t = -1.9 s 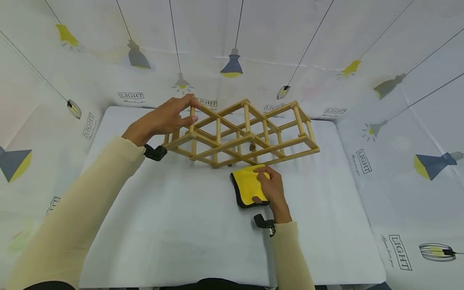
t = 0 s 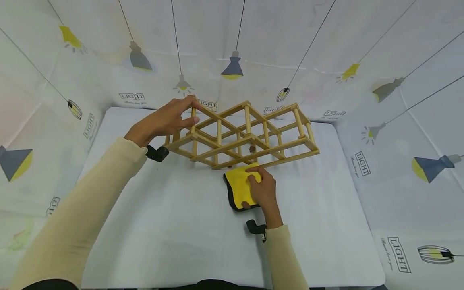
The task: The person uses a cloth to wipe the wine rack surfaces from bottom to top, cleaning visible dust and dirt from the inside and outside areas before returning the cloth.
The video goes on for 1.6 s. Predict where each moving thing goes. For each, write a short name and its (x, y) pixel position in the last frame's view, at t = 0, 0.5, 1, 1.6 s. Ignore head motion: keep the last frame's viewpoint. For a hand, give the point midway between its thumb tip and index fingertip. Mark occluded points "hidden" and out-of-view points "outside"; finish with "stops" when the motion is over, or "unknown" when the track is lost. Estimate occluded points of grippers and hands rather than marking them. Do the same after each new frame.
yellow cloth with black trim: (241, 188) (219, 188) (205, 186) hidden
right hand: (254, 172) (235, 172) (220, 171) unknown

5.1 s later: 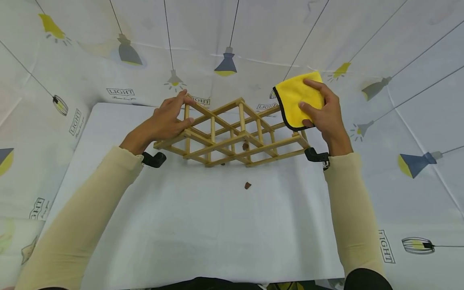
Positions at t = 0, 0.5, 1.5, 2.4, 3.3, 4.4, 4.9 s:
yellow cloth with black trim: (297, 100) (318, 109) (322, 125) (300, 132) (303, 133) (264, 114) (266, 125)
right hand: (308, 94) (324, 104) (334, 119) (305, 128) (306, 128) (273, 106) (275, 122)

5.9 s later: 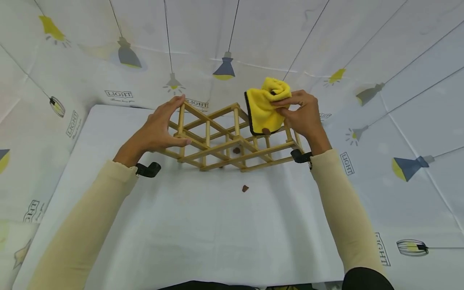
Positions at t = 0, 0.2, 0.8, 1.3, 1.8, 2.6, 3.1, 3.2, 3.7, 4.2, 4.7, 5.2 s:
yellow cloth with black trim: (266, 107) (263, 123) (267, 99) (255, 115) (247, 131) (260, 132) (255, 136) (257, 133) (267, 117) (229, 99) (221, 122) (218, 122)
right hand: (277, 110) (273, 118) (279, 100) (263, 114) (254, 132) (269, 122) (264, 128) unknown

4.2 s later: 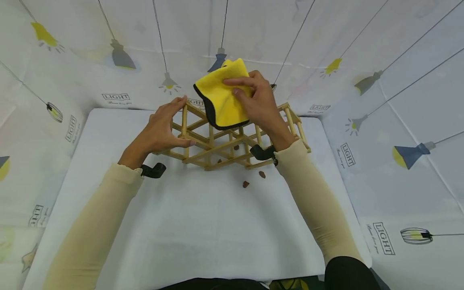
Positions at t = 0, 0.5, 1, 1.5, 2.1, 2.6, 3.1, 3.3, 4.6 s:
yellow cloth with black trim: (223, 95) (217, 120) (214, 119) (212, 117) (209, 114) (201, 124) (213, 101) (204, 120) hidden
right hand: (235, 91) (229, 115) (227, 112) unknown

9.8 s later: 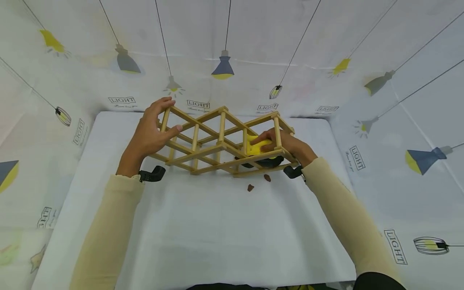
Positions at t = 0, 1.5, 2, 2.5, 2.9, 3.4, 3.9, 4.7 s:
yellow cloth with black trim: (260, 149) (284, 141) (280, 132) (275, 121) (271, 112) (242, 129) (218, 147) (222, 150)
left hand: (185, 115) (189, 118) (188, 116) (187, 125) stops
right hand: (261, 145) (296, 128) unknown

